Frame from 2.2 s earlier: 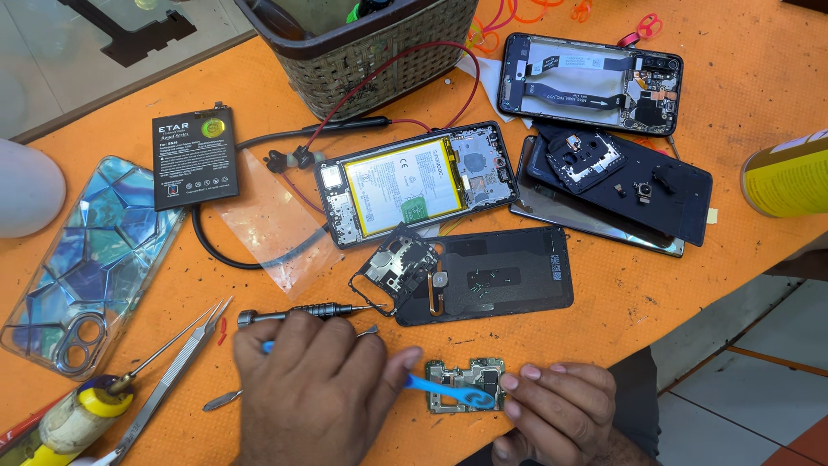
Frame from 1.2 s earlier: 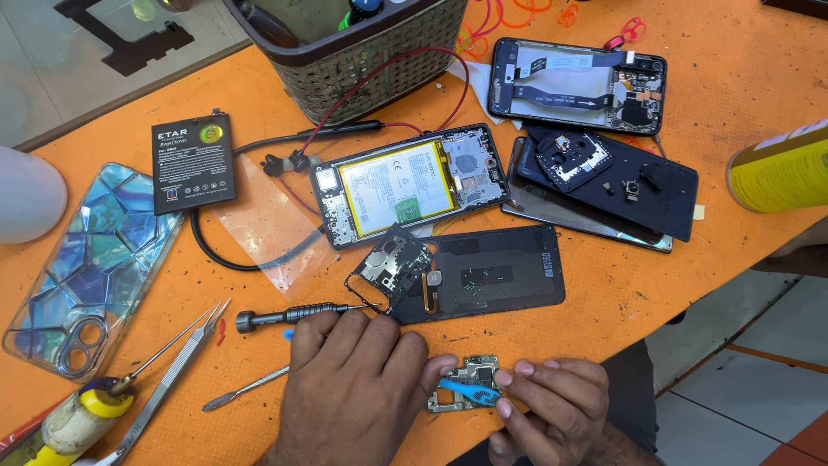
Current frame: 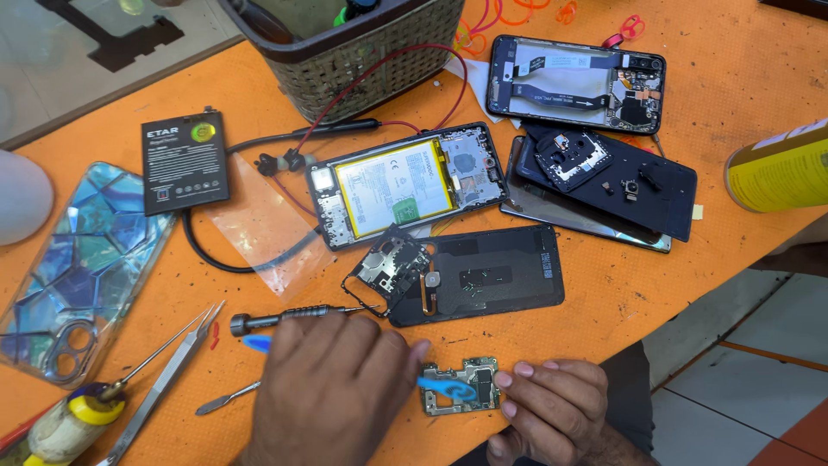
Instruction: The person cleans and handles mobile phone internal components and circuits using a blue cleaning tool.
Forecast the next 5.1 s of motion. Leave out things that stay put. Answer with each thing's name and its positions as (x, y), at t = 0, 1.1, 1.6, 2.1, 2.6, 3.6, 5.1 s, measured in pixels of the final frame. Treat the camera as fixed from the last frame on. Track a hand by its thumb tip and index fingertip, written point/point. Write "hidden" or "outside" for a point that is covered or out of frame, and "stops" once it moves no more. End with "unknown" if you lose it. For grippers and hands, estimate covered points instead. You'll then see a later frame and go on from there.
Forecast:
blue toothbrush: (375, 371) (395, 382) (391, 387) (399, 376) (395, 393) (375, 376) (393, 412)
small green phone circuit board: (462, 386) (467, 384) (466, 380) (468, 386) (464, 385) (454, 415) (459, 391)
left hand: (430, 358)/(398, 362) (444, 354)/(405, 364) (451, 406)/(417, 355) (405, 407)/(452, 370) (383, 426)/(421, 383) (360, 422)/(425, 372) (412, 445)/(441, 414)
right hand: (492, 437)/(519, 413) (494, 437)/(514, 409) (493, 436)/(512, 405) (494, 441)/(508, 406) (494, 436)/(510, 406) (476, 415)/(476, 393) (485, 427)/(486, 359)

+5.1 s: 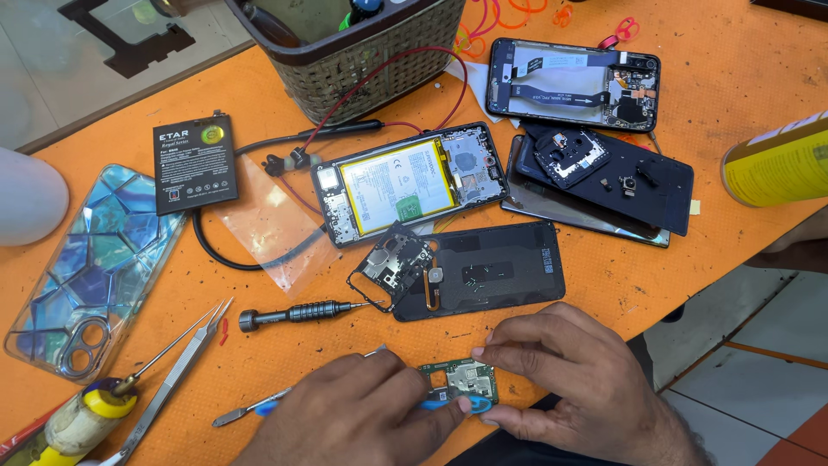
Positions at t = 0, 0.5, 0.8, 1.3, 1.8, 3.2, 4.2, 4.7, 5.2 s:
blue toothbrush: (395, 404) (401, 402) (396, 390) (411, 383) (378, 386) (395, 378) (376, 381) (394, 376) (363, 384)
left hand: (414, 435)/(441, 405) (434, 421)/(448, 395) (441, 411)/(458, 378) (428, 414)/(448, 384) (401, 413)/(440, 373) (392, 411)/(432, 368) (387, 409)/(435, 365) (394, 413)/(434, 365) (378, 416)/(418, 376)
right hand: (485, 418)/(485, 351) (483, 421)/(486, 335) (488, 420)/(491, 320) (483, 421)/(487, 326) (481, 421)/(483, 330) (478, 419)/(483, 333) (471, 407)/(490, 369) (490, 422)/(484, 384) (484, 411)/(481, 382)

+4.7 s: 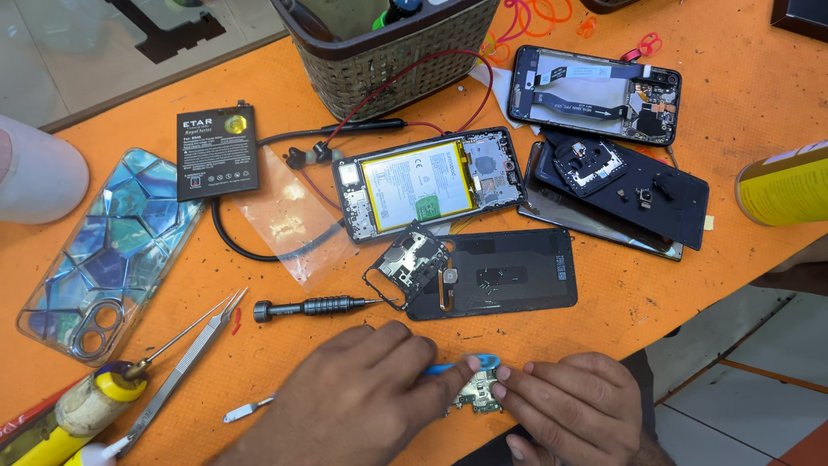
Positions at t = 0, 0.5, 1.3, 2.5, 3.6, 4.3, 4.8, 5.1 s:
blue toothbrush: (411, 373) (379, 379) (367, 392) (394, 417) (403, 409) (427, 406) (421, 395) (421, 393)
small green phone circuit board: (475, 388) (467, 388) (467, 387) (467, 386) (471, 382) (477, 375) stops
left hand: (411, 409)/(452, 364) (393, 412)/(433, 374) (376, 431)/(412, 394) (400, 457)/(440, 417) (447, 445)/(479, 412) (454, 428)/(482, 396) (463, 418)/(483, 386) (472, 413)/(480, 388)
right hand: (505, 424)/(500, 386) (498, 413)/(496, 384) (498, 412)/(494, 387) (500, 412)/(496, 386) (520, 392)/(511, 374) (531, 417)/(522, 399) (515, 433)/(509, 395) (514, 431)/(508, 393)

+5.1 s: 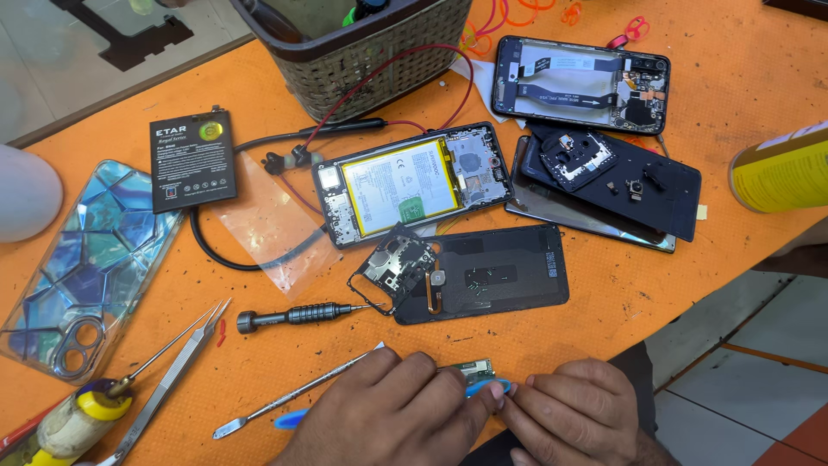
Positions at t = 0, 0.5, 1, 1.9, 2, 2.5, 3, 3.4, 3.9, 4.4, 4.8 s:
blue toothbrush: (411, 401) (400, 384) (408, 385) (390, 377) (367, 371) (360, 376) (351, 376) (338, 381) (356, 392) (357, 404) (349, 397)
small green phone circuit board: (471, 374) (476, 369) (477, 369) (471, 396) (461, 393) stops
left hand: (463, 420)/(472, 394) (476, 408)/(465, 394) (476, 414)/(480, 391) (437, 406)/(467, 367) (431, 406)/(467, 371) (413, 415)/(437, 377) (397, 413)/(428, 373) (406, 417)/(440, 371) (398, 418)/(429, 378) (373, 434)/(412, 397) (383, 430)/(412, 401)
right hand: (509, 436)/(502, 396) (503, 433)/(501, 395) (502, 431)/(499, 398) (492, 434)/(489, 398) (491, 432)/(489, 399) stops

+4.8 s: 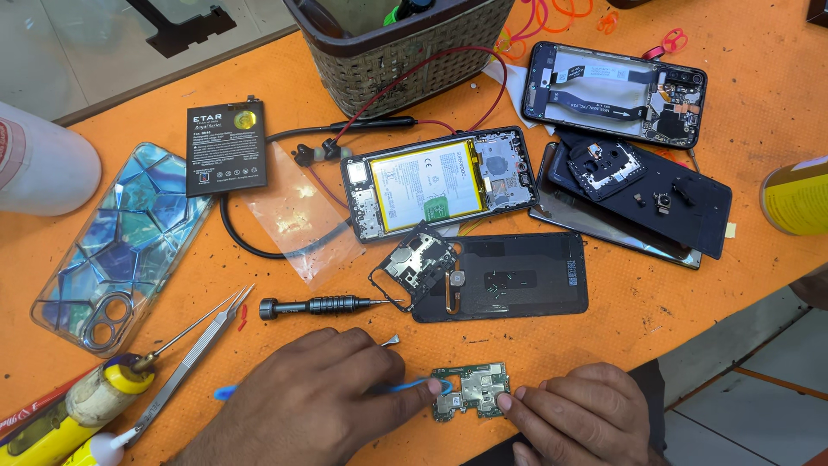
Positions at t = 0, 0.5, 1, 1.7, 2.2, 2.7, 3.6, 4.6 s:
blue toothbrush: (362, 390) (356, 392) (372, 422) (386, 406) (382, 408) (406, 409) (390, 368) (399, 370)
small green phone circuit board: (471, 391) (470, 390) (470, 388) (468, 387) (469, 388) (475, 388) (484, 392) (490, 395)
left hand: (395, 425)/(425, 398) (396, 430)/(438, 396) (393, 457)/(434, 429) (428, 437)/(460, 414) (433, 447)/(465, 421) (462, 441)/(487, 418) (471, 415)/(488, 382) (474, 410)/(492, 380)

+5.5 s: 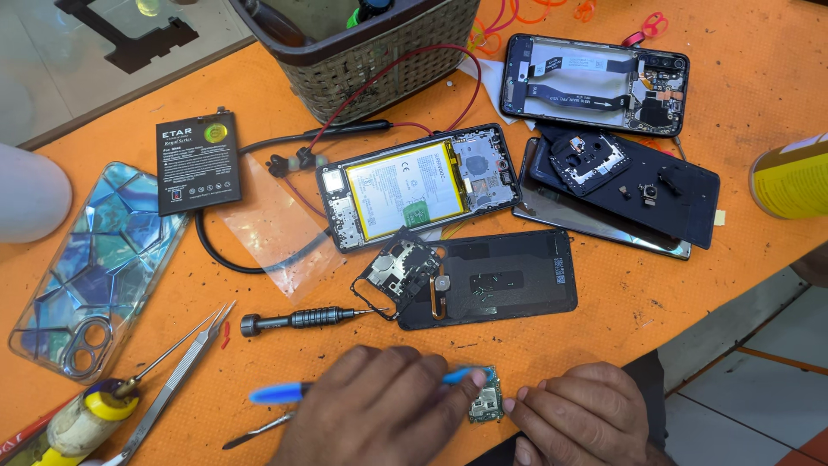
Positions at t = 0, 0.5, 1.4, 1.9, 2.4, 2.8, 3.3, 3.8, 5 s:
blue toothbrush: (378, 386) (368, 371) (371, 383) (402, 400) (352, 366) (362, 401) (363, 401) (352, 395) (355, 433)
small green phone circuit board: (479, 397) (472, 397) (468, 400) (464, 400) stops
left hand: (448, 411)/(467, 375) (454, 403)/(476, 372) (430, 422)/(465, 377) (400, 416)/(421, 360) (353, 380)/(359, 330) (372, 406)/(369, 374) (392, 420)/(423, 391) (407, 418)/(434, 392) (382, 459)/(406, 434)
right hand: (511, 425)/(510, 401) (514, 423)/(501, 393) (508, 422)/(498, 396) (509, 422)/(498, 395) (512, 418)/(502, 396) (514, 418)/(504, 396) (512, 419)/(502, 394) (509, 419)/(501, 395) (502, 423)/(491, 398)

